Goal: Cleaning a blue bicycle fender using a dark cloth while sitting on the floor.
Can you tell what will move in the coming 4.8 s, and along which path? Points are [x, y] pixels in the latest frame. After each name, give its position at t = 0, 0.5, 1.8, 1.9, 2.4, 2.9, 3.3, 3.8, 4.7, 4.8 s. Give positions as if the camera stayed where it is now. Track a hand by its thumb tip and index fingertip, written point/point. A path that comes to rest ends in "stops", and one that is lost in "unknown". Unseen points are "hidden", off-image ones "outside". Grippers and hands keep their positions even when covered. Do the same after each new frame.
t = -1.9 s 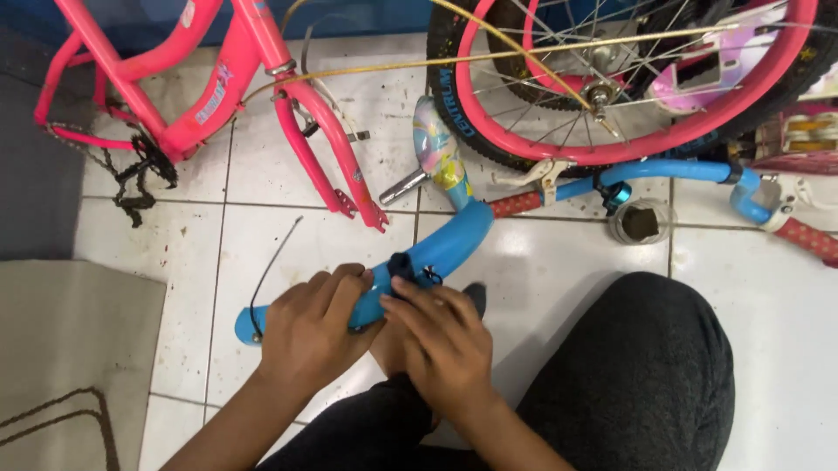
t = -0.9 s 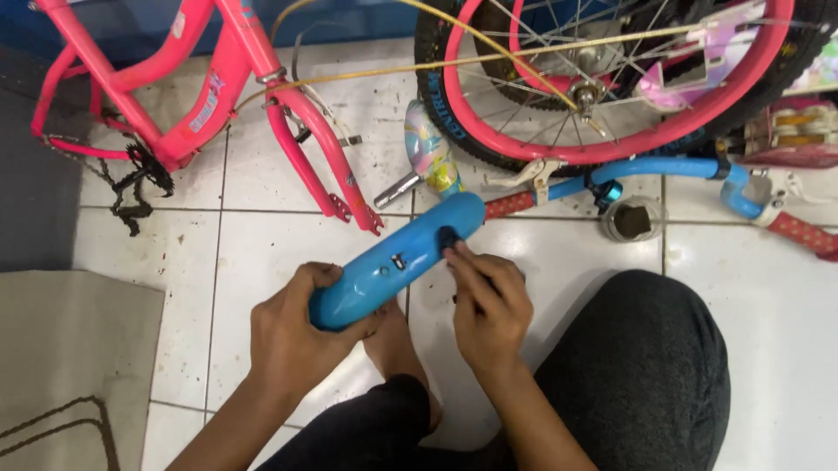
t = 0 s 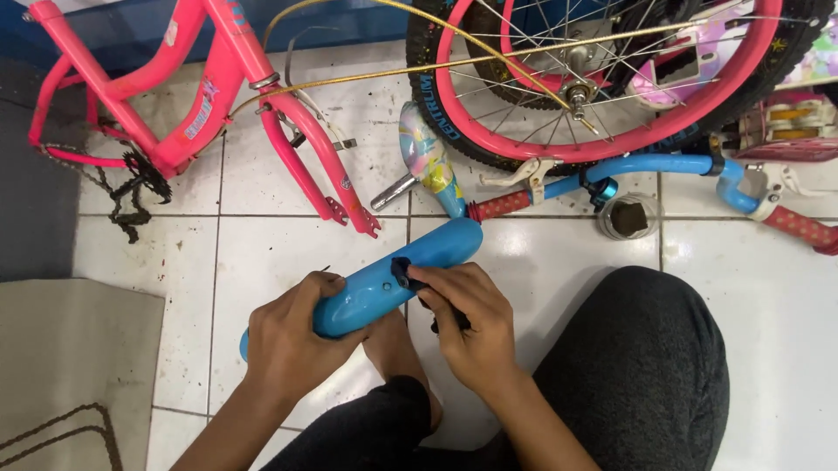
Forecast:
blue bicycle fender: [365, 297] [357, 287] [358, 292] [362, 292] [364, 295] [360, 314] [358, 317] [361, 317] [343, 318] [339, 316]
dark cloth: [420, 284] [417, 285] [457, 271] [494, 261] [491, 268] [485, 258] [471, 257] [475, 260] [412, 286] [413, 287]
left hand: [368, 321]/[330, 293] [356, 314]/[317, 285] [348, 328]/[306, 296] [348, 330]/[311, 296] [350, 329]/[315, 297] [351, 320]/[334, 311] [350, 312]/[333, 321] [351, 313]/[336, 321] [359, 322]/[364, 309] [351, 320]/[362, 301]
right hand: [420, 295]/[411, 269] [420, 298]/[414, 267] [449, 279]/[451, 273] [482, 251]/[484, 243] [472, 272]/[476, 265] [470, 259]/[475, 233] [459, 255]/[458, 232] [462, 257]/[465, 236] [422, 313]/[394, 291] [414, 319]/[390, 296]

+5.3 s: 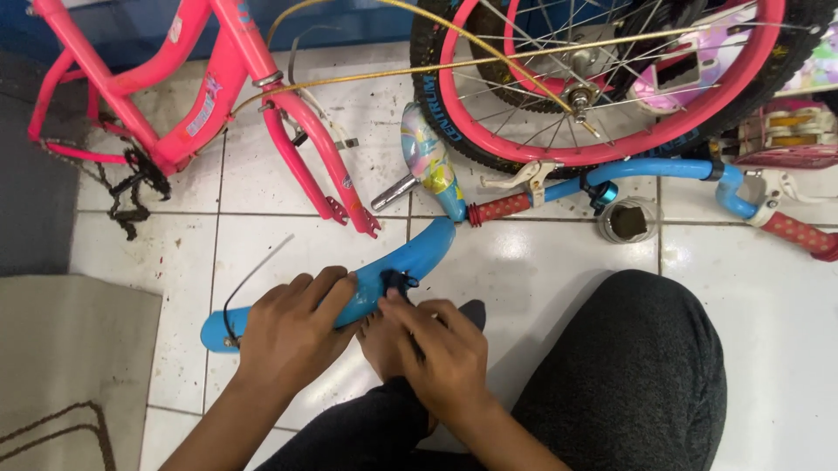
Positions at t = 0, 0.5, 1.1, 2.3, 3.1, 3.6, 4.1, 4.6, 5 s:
blue bicycle fender: [347, 297] [354, 294] [369, 288] [369, 293] [371, 296] [369, 301] [362, 313] [361, 317] [344, 320]
dark cloth: [406, 292] [418, 299] [423, 311] [464, 279] [445, 296] [495, 269] [487, 261] [431, 280] [422, 285]
left hand: [352, 314]/[346, 281] [359, 310]/[332, 283] [380, 322]/[331, 286] [375, 323]/[327, 291] [362, 326]/[323, 294] [356, 331]/[320, 301] [355, 317]/[340, 308] [354, 319]/[351, 312] [359, 323]/[358, 311]
right hand: [399, 323]/[389, 297] [404, 312]/[399, 305] [398, 315]/[410, 300] [452, 281]/[461, 256] [428, 303]/[436, 276] [483, 264]/[486, 244] [471, 258]/[469, 236] [434, 292]/[422, 269] [430, 300]/[414, 275]

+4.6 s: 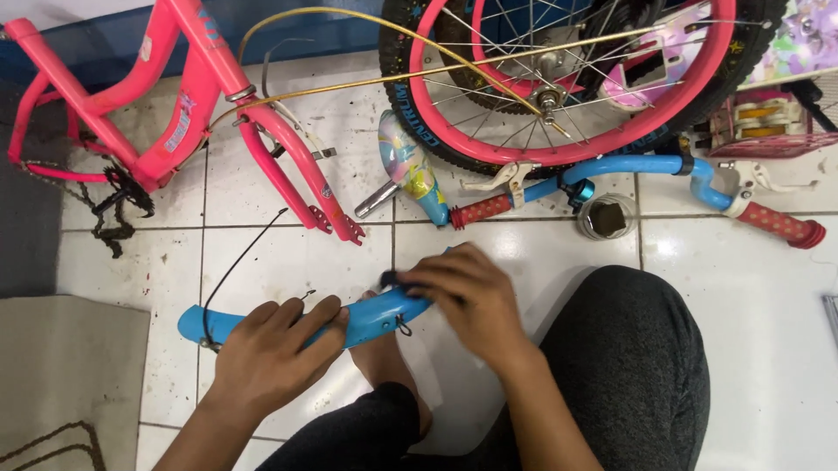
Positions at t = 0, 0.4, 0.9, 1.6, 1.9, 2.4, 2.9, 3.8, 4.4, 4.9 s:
blue bicycle fender: [344, 323] [327, 326] [332, 301] [355, 303] [354, 307] [347, 297] [348, 313] [348, 327] [342, 330] [340, 311]
dark cloth: [412, 284] [404, 289] [370, 309] [412, 299] [423, 303] [442, 293] [489, 254] [408, 291] [398, 299] [379, 307]
left hand: [337, 325]/[333, 319] [343, 329]/[341, 317] [334, 325]/[323, 286] [348, 329]/[320, 295] [349, 330]/[317, 300] [333, 329]/[294, 301] [337, 328]/[314, 308] [347, 330]/[339, 315] [353, 332]/[348, 309] [338, 323]/[332, 292]
right hand: [417, 295]/[403, 273] [413, 304]/[395, 279] [382, 331]/[363, 319] [401, 306]/[408, 306] [416, 312]/[418, 307] [433, 301]/[436, 292] [473, 243]/[483, 229] [426, 304]/[406, 283] [423, 308]/[399, 297] [391, 337]/[375, 329]

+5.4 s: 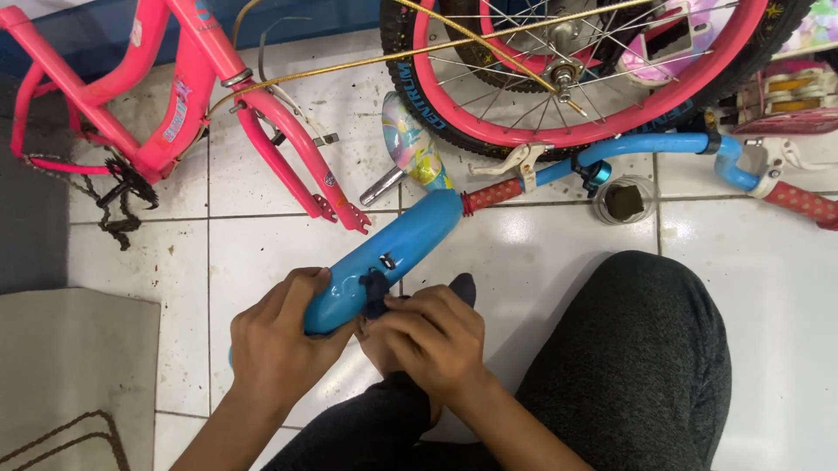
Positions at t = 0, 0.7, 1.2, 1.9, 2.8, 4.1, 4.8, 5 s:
blue bicycle fender: [347, 288] [359, 291] [349, 304] [352, 309] [354, 313] [341, 303] [359, 284] [359, 286]
dark cloth: [382, 294] [460, 269] [427, 284] [475, 273] [468, 253] [383, 280] [413, 288] [443, 265]
left hand: [347, 305]/[320, 277] [353, 319]/[322, 290] [345, 326]/[306, 304] [352, 328]/[311, 313] [356, 318]/[335, 305] [354, 308]/[349, 277] [354, 315]/[329, 275] [353, 318]/[324, 280]
right hand: [383, 320]/[382, 319] [447, 272]/[452, 245] [411, 306]/[413, 282] [460, 273]/[467, 254] [460, 261]/[456, 240] [380, 281]/[361, 280] [398, 306]/[406, 301] [428, 286]/[436, 281]

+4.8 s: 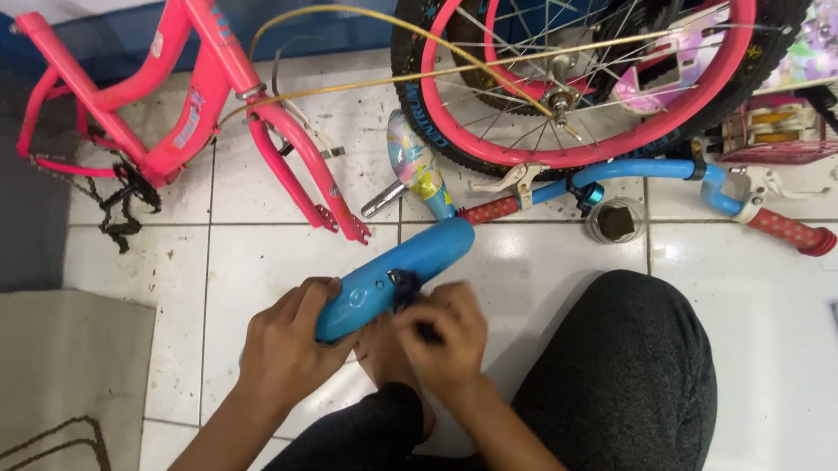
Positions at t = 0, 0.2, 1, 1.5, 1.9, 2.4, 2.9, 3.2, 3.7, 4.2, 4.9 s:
blue bicycle fender: [360, 297] [360, 299] [359, 307] [353, 325] [352, 327] [337, 332] [342, 319] [348, 293] [358, 296] [362, 298] [363, 305]
dark cloth: [414, 302] [443, 281] [475, 284] [481, 258] [447, 268] [402, 314] [389, 298] [386, 309] [400, 293] [482, 260] [495, 254]
left hand: [354, 327]/[332, 287] [353, 331]/[327, 292] [340, 338]/[319, 305] [343, 332]/[337, 317] [345, 332]/[341, 318] [355, 339]/[347, 325] [349, 335]/[346, 295] [343, 316]/[322, 284] [351, 323]/[323, 291] [349, 329]/[318, 299] [344, 327]/[316, 304]
right hand: [398, 320]/[406, 315] [428, 301]/[436, 296] [453, 291]/[463, 295] [464, 262]/[471, 253] [434, 276]/[447, 253] [414, 328]/[392, 304] [393, 324]/[381, 318] [389, 325]/[388, 328] [394, 325]/[396, 329] [468, 268]/[474, 283] [480, 264]/[485, 279]

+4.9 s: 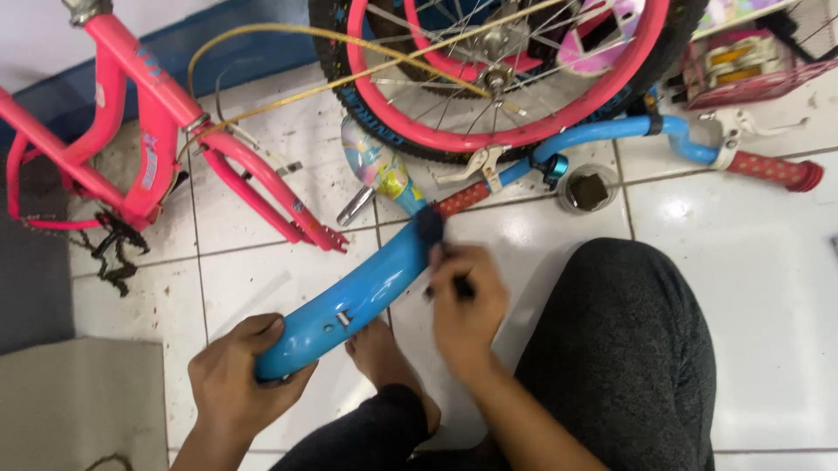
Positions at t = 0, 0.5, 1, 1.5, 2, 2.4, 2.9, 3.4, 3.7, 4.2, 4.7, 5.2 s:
blue bicycle fender: [323, 323] [314, 341] [308, 352] [300, 369] [299, 348] [294, 324] [306, 314] [308, 315] [308, 317] [311, 318] [307, 315] [309, 310]
dark cloth: [443, 253] [402, 276] [386, 288] [351, 342] [341, 305] [339, 337] [367, 306] [350, 294] [354, 292] [343, 294] [356, 301] [374, 297]
left hand: [308, 348]/[270, 331] [300, 345]/[286, 339] [310, 346]/[304, 342] [327, 368]/[333, 351] [321, 354]/[306, 324] [302, 335]/[284, 304] [304, 333]/[281, 304] [313, 330]/[286, 304] [321, 328]/[290, 301] [323, 327]/[302, 301] [312, 327]/[290, 302] [313, 322]/[287, 301]
right hand: [429, 265]/[435, 281] [390, 286]/[400, 286] [388, 300]/[379, 273] [373, 338]/[344, 336] [361, 332]/[325, 310] [369, 356]/[338, 337] [360, 322]/[359, 308] [353, 317]/[333, 298] [356, 311]/[337, 295] [351, 301]/[319, 290] [365, 298]/[376, 251] [379, 293]/[404, 227]

